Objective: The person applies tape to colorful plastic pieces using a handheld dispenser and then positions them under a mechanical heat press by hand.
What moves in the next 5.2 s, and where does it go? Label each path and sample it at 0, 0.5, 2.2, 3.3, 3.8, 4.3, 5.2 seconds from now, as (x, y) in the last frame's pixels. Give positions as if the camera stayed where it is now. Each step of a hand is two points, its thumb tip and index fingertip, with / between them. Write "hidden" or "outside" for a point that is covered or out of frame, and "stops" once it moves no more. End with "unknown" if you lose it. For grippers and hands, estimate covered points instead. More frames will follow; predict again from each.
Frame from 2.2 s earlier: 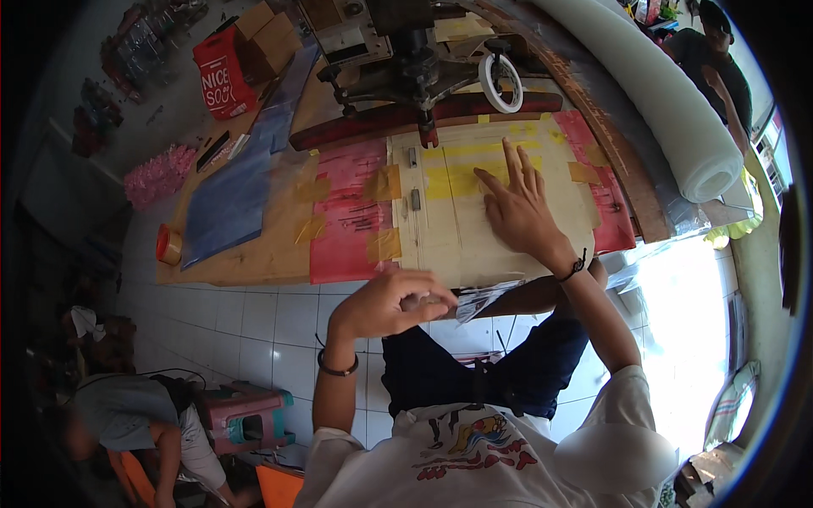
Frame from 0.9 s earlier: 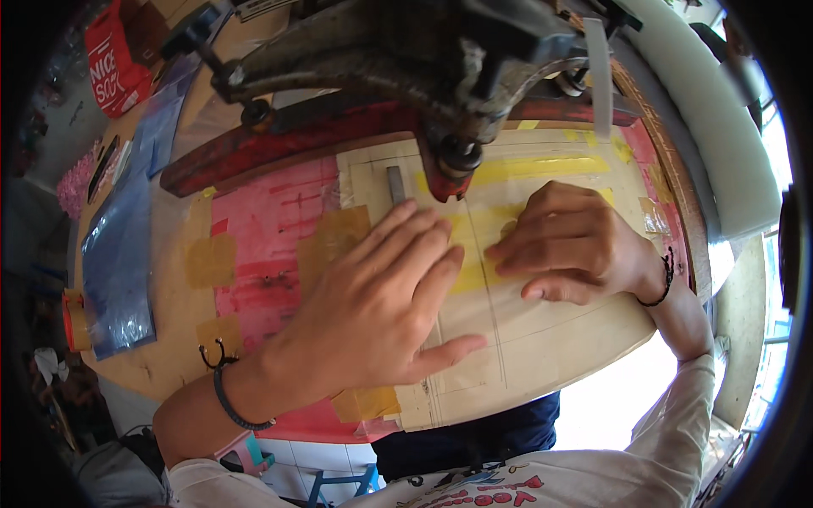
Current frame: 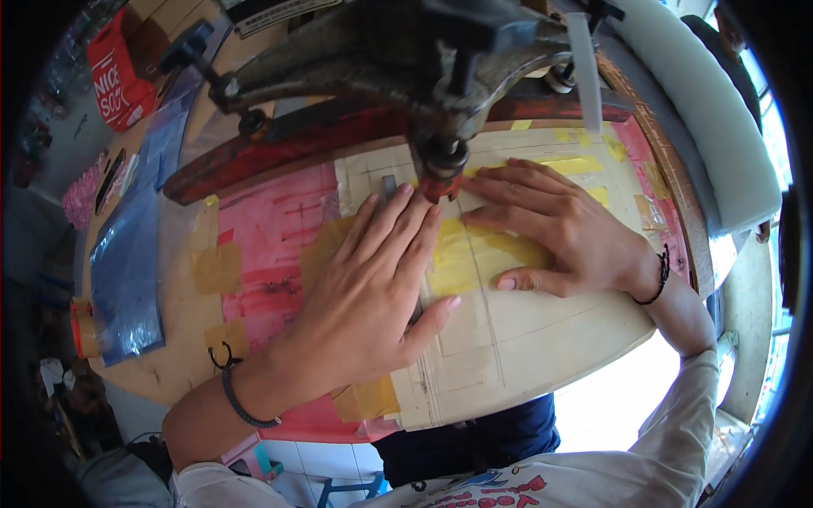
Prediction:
clear plastic sheet: (473, 282) (469, 276) (473, 276) (469, 285) (474, 288) (478, 308) (482, 303)
left hand: (449, 304)/(431, 213) (445, 266)/(419, 188) (451, 267)/(424, 200) (453, 310)/(417, 215) (445, 312)/(439, 262) (425, 339)/(431, 308) (397, 384)/(356, 357)
right hand: (500, 283)/(478, 214) (495, 242)/(470, 177) (497, 233)/(480, 189) (485, 248)/(471, 227) (485, 251)/(473, 233) (507, 261)/(491, 234) (546, 332)/(550, 323)

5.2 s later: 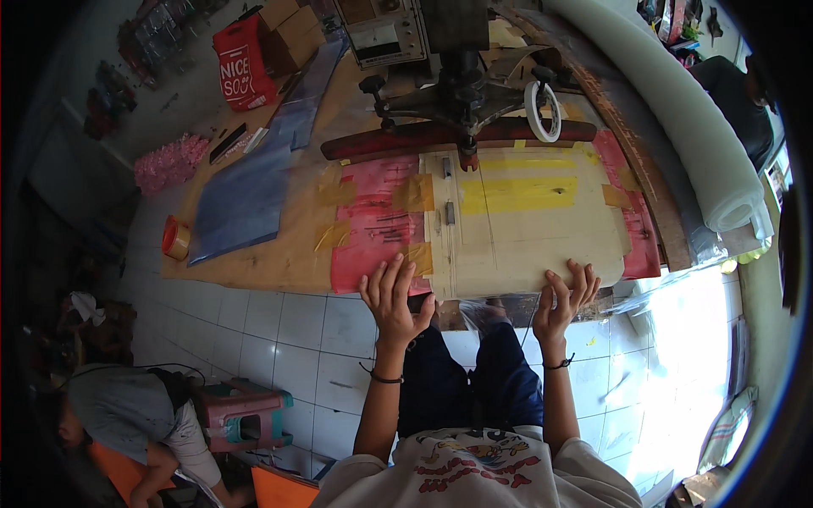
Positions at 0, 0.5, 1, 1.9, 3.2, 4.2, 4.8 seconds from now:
clear plastic sheet: (489, 229) (489, 229) (489, 229) (489, 229) (490, 237) (498, 236) (501, 247)
right hand: (543, 285)/(544, 274) (542, 288)/(543, 276) (545, 286)/(544, 274) (546, 284)/(547, 272) (484, 210)/(489, 180) (509, 212)/(515, 186) (522, 216)/(520, 174)

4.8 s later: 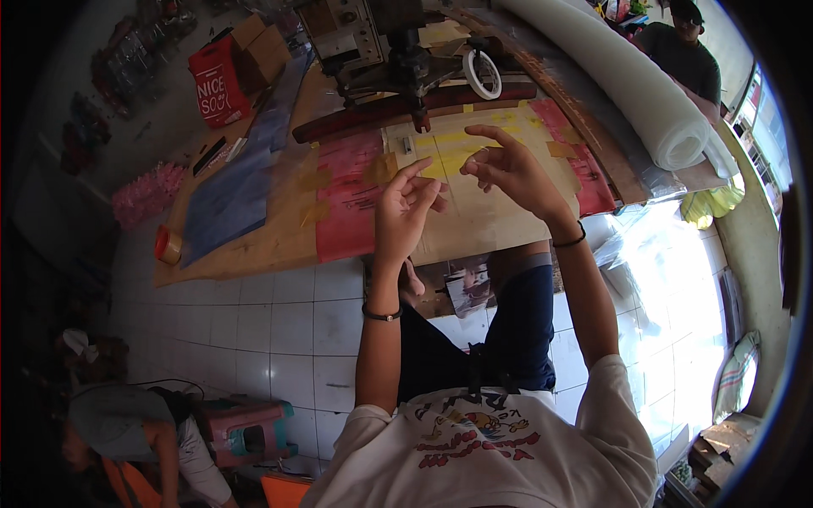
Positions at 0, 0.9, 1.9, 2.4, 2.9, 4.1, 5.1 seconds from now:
clear plastic sheet: (457, 197) (476, 200) (467, 196) (452, 188) (454, 199) stops
left hand: (436, 183)/(416, 154) (438, 155)/(432, 143) (475, 223)/(468, 198) (464, 207)/(443, 175) (441, 185)/(429, 162) (441, 183)/(425, 160) (439, 185)/(422, 162)
right hand: (471, 169)/(466, 138) (509, 164)/(498, 149) (471, 166)/(465, 160) (449, 158)/(437, 140) (433, 155)/(426, 144) (434, 158)/(418, 134) (471, 183)/(465, 166)

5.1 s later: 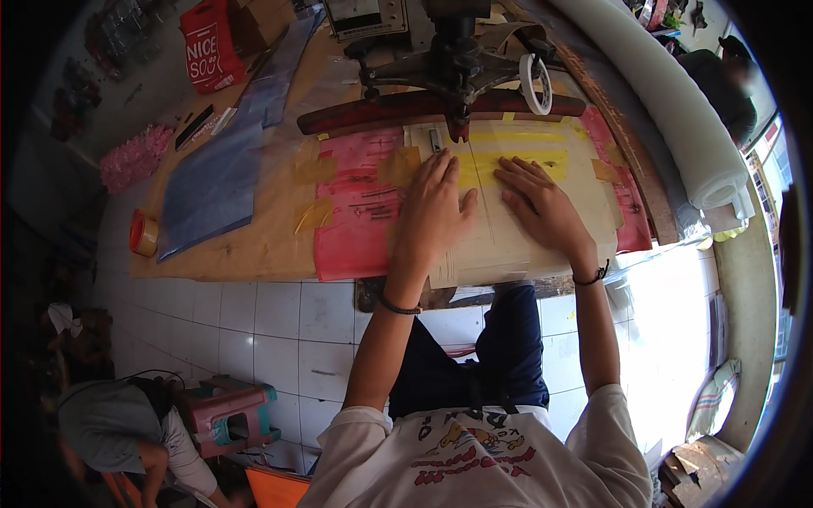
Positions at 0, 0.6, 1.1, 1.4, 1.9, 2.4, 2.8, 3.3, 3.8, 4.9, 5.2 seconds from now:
left hand: (469, 190)/(450, 158) (466, 190)/(448, 158) (449, 229)/(421, 184) (454, 247)/(425, 194) unknown
right hand: (508, 194)/(501, 172) (506, 196)/(499, 173) (518, 207)/(516, 191) (523, 217)/(525, 203) (523, 218)/(524, 204) (516, 223)/(525, 203) (508, 233)/(524, 203) stops

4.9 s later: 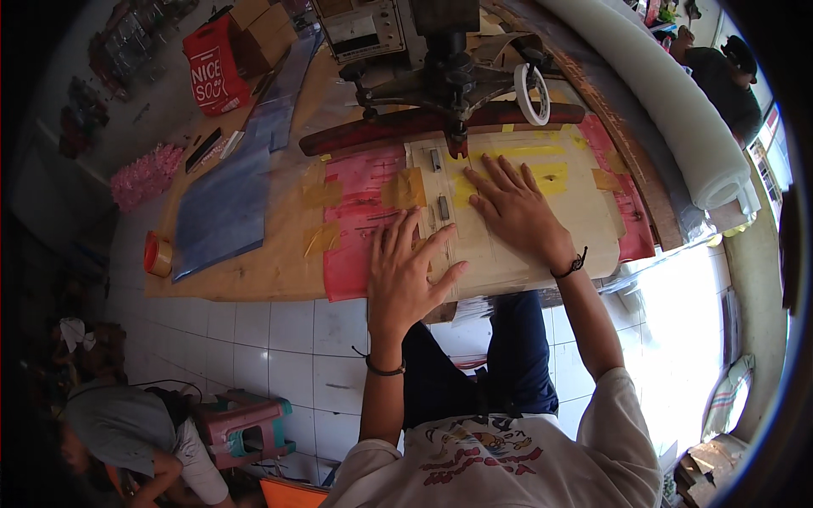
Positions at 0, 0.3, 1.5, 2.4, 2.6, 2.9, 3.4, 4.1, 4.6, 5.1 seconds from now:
clear plastic sheet: (482, 230) (481, 230) (520, 277) (518, 290) (519, 297) (303, 445) (212, 482) hidden hidden hidden
clear plastic sheet: hidden hidden hidden hidden hidden hidden hidden (501, 246) (488, 238) (491, 232)
left hand: (463, 264)/(449, 225) (464, 263)/(450, 224) (498, 249)/(492, 235) (429, 254)/(485, 248) (446, 247)/(486, 244) (156, 490)/(163, 483) (149, 472)/(146, 475) (462, 367)/(463, 355) (481, 260)/(471, 217) (486, 252)/(465, 206)

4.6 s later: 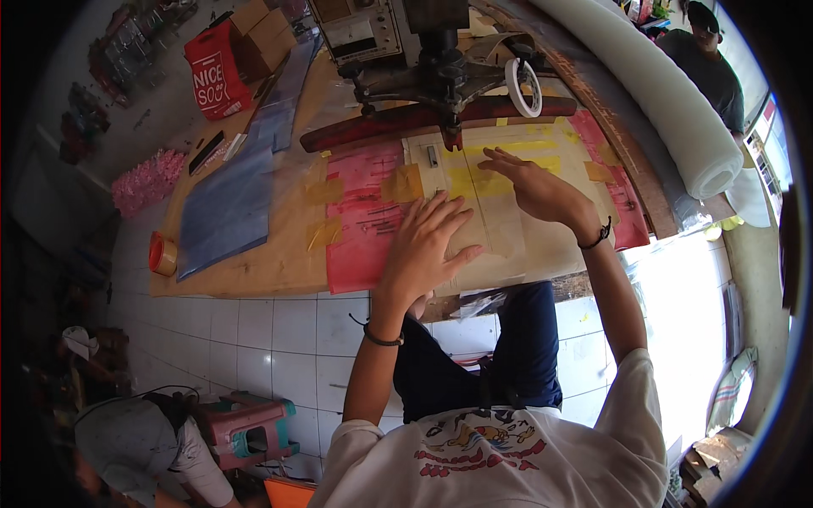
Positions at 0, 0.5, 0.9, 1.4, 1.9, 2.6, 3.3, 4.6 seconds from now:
left hand: (479, 248)/(468, 208) (484, 241)/(462, 198) (490, 246)/(464, 197) (486, 241)/(464, 197) (485, 241)/(463, 195) (458, 253)/(454, 242) (459, 277)/(454, 255) (456, 219)/(447, 203)
right hand: (518, 190)/(486, 165) (462, 171)/(459, 143) (460, 156)/(458, 136) (443, 147)/(449, 133) (511, 205)/(503, 184) (510, 221)/(509, 210) (503, 234)/(502, 219) (504, 232)/(502, 221)

